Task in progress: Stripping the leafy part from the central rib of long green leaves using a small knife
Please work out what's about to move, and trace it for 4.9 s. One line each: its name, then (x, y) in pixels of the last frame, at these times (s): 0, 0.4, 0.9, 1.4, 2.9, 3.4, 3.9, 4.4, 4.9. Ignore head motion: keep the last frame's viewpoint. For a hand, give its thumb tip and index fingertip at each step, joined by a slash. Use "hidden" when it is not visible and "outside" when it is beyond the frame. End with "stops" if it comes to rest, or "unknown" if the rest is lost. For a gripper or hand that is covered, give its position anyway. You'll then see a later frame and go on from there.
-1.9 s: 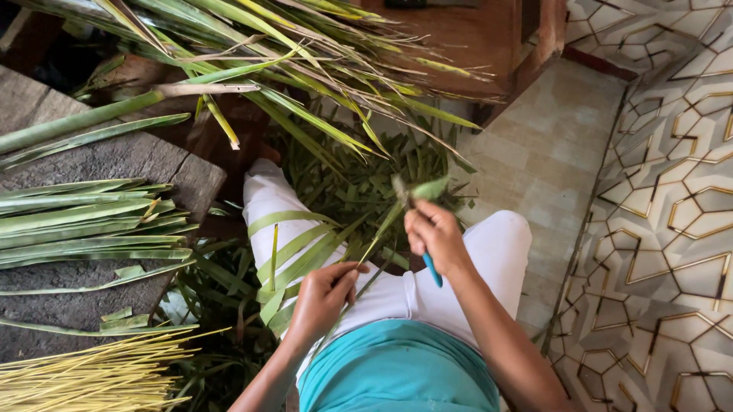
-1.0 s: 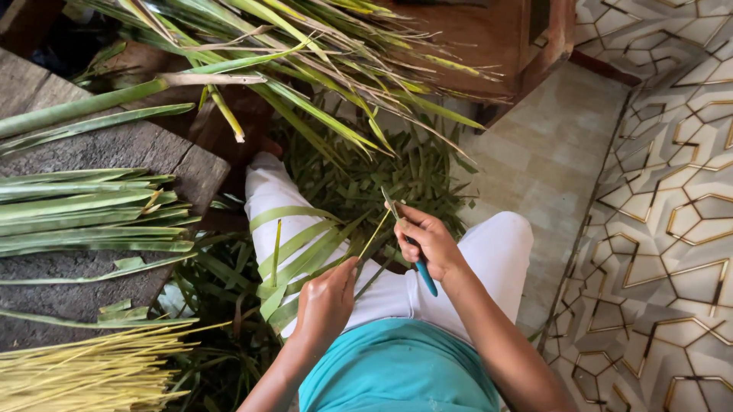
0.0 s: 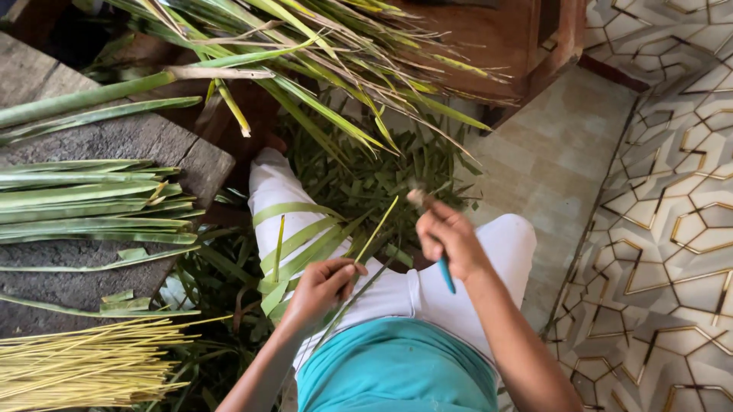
small knife with a blue handle: (434, 238) (419, 258) (412, 270) (441, 258) (415, 246) (417, 254) (397, 257) (387, 270) (404, 271)
thin yellow-green leaf rib: (355, 263) (357, 259) (357, 263) (166, 285) hidden hidden hidden hidden hidden
long green leaf with a central rib: (92, 314) (92, 314) (92, 314) (92, 314) outside (191, 92) (459, 125) (478, 145) (487, 146)
left hand: (354, 268)/(364, 271) (356, 270)/(362, 259) (350, 272)/(360, 263) (231, 276)/(244, 273) (32, 279)/(30, 266) (232, 200)/(233, 185) (378, 253)/(377, 231) (372, 251)/(368, 238) (382, 257)/(383, 257)
right hand: (422, 218)/(414, 197) (403, 232)/(393, 211) (394, 249)/(381, 225) (437, 237)/(425, 221) (406, 226)/(394, 213) (409, 235)/(398, 213) (386, 244)/(376, 221) (375, 252)/(377, 246) (390, 257)/(391, 258)

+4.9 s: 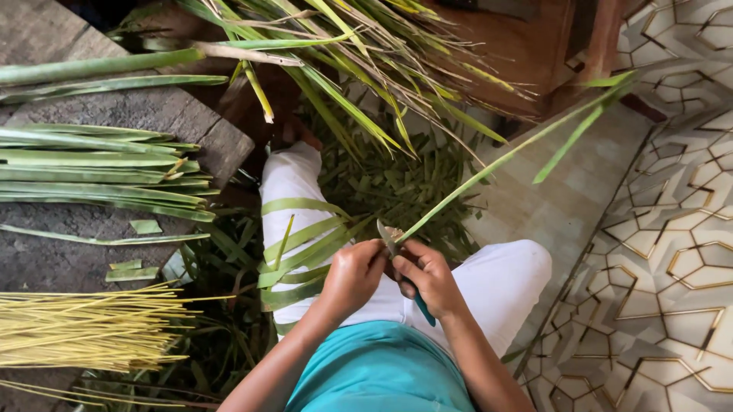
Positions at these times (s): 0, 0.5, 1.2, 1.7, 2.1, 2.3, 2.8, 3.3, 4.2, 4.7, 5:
small knife with a blue handle: (405, 272) (428, 258) (416, 263) (419, 247) (405, 262) (421, 248) (409, 263) (416, 261) (440, 248) (419, 251) (445, 232)
long green leaf with a central rib: (504, 158) (461, 182) (443, 192) (430, 192) (429, 193) (431, 201) (428, 204) (435, 209) (434, 227) (413, 230) (411, 233)
left hand: (385, 256)/(386, 256) (392, 264)/(394, 255) (367, 280)/(370, 269) (359, 281)/(373, 273) (369, 267)/(380, 249) (364, 279)/(370, 266) (370, 269)/(380, 257) (374, 271)/(374, 249) (376, 268)/(386, 257) (388, 251)/(397, 238) (368, 275)/(373, 256)
right hand: (393, 257)/(394, 258) (420, 239)/(411, 225) (408, 244)/(400, 221) (413, 230)/(407, 206) (396, 245)/(394, 223) (413, 231)/(411, 206) (402, 246)/(400, 221) (406, 240)/(401, 224) (437, 226)/(433, 208) (414, 227)/(415, 207) (444, 212)/(445, 190)

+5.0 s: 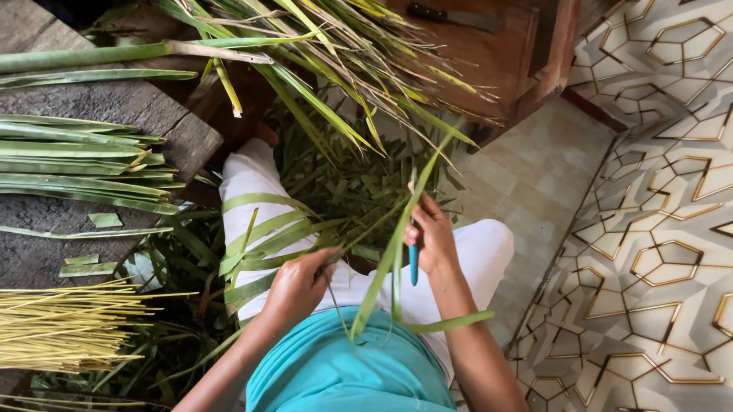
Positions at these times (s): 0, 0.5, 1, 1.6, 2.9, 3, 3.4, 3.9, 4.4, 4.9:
small knife with a blue handle: (413, 228) (406, 228) (439, 214) (391, 265) (383, 268) (383, 269) (408, 244) (393, 265) (380, 275) (399, 266)
long green leaf with a central rib: (376, 223) (368, 225) (325, 195) (369, 218) (369, 237) (369, 237) (357, 255) (367, 244) stops
left hand: (335, 267)/(340, 249) (326, 268)/(335, 254) (252, 250)/(265, 238) (361, 234)/(364, 193) (364, 249)/(364, 247) (365, 249)/(363, 250) (356, 266)/(351, 268) (371, 253)/(374, 245) (362, 249)/(364, 263) (359, 249)/(363, 257)
right hand: (412, 208)/(413, 186) (406, 206)/(408, 186) (442, 191)/(445, 189) (383, 242)/(382, 212) (375, 252)/(371, 229) (375, 253)/(371, 230) (405, 221)/(400, 208) (386, 248)/(380, 222) (373, 264)/(369, 240) (388, 248)/(387, 220)

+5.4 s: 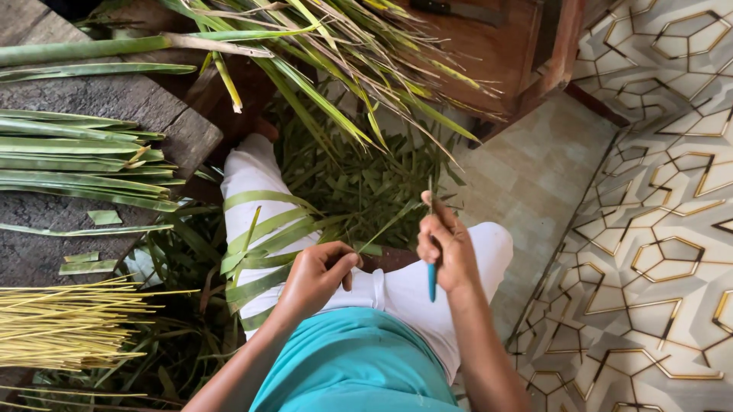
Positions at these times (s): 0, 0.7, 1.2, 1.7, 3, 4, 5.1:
small knife with a blue handle: (432, 239) (409, 255) (407, 259) (430, 251) (409, 231) (417, 239) (409, 251)
long green leaf with a central rib: (359, 253) (364, 251) (360, 252) (340, 246) (350, 247) (349, 246) (339, 233)
left hand: (355, 256)/(360, 264) (359, 259)/(360, 258) (354, 261)/(352, 260) (333, 256)/(334, 253) (346, 256)/(346, 253) (344, 255)/(346, 250) (334, 242)/(337, 236)
right hand: (430, 220)/(426, 195) (402, 236)/(397, 211) (400, 240)/(395, 208) (422, 231)/(419, 200) (403, 236)/(405, 213) (421, 213)/(406, 199) (406, 229)/(398, 209)

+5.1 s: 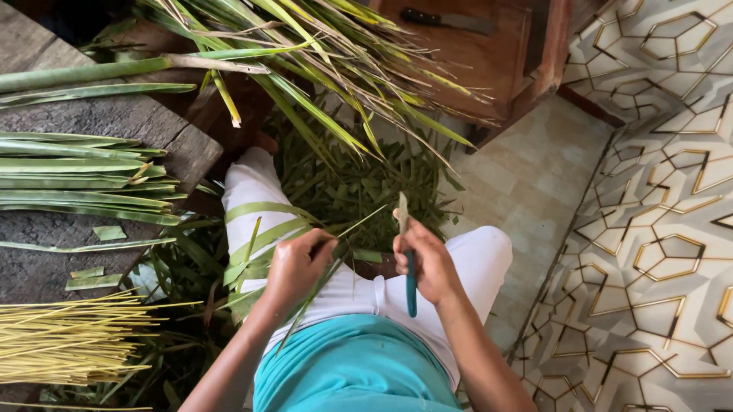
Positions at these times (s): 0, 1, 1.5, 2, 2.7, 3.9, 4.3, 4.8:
small knife with a blue handle: (408, 254) (409, 252) (405, 269) (386, 279) (396, 271) (409, 238) (381, 258) (365, 274)
long green leaf with a central rib: (338, 238) (356, 247) (362, 241) (365, 237) (359, 244) (344, 232) (347, 234) (340, 235)
left hand: (333, 247)/(336, 241) (353, 251)/(358, 253) (355, 251)/(361, 244) (354, 250)/(361, 249) (351, 255)/(359, 250) (337, 243)/(342, 235) (337, 246)/(343, 236) (332, 246)/(335, 240)
right hand: (404, 232)/(395, 213) (405, 235)/(398, 212) (397, 250)/(390, 221) (375, 265)/(372, 235) (384, 250)/(380, 222) (406, 212)/(399, 227) (369, 234)/(362, 223) (349, 255)/(347, 228)

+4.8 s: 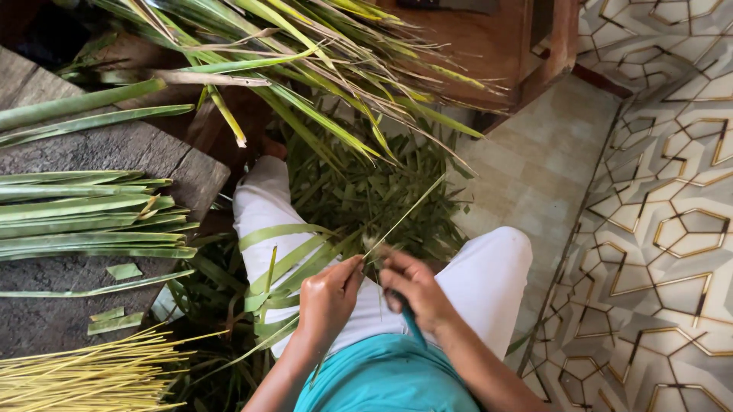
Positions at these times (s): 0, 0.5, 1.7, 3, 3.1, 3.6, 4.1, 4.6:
small knife with a blue handle: (397, 293) (459, 236) (420, 278) (410, 281) (401, 287) (456, 237) (412, 286) (404, 290)
long green leaf with a central rib: (366, 255) (358, 260) (380, 249) (393, 239) (393, 238) (390, 246) (392, 241) (394, 238)
left hand: (360, 268)/(362, 260) (347, 277)/(352, 266) (362, 274)/(367, 260) (369, 270)/(375, 262) (371, 269)/(377, 258) (357, 284)/(361, 271) (367, 274)/(370, 265) (362, 277)/(365, 266)
right hand: (379, 276)/(372, 245) (457, 208)/(459, 206) (403, 259)/(389, 238) (394, 268)/(384, 234) (387, 273)/(378, 251) (449, 214)/(437, 192) (397, 269)/(379, 247) (389, 275)/(374, 249)

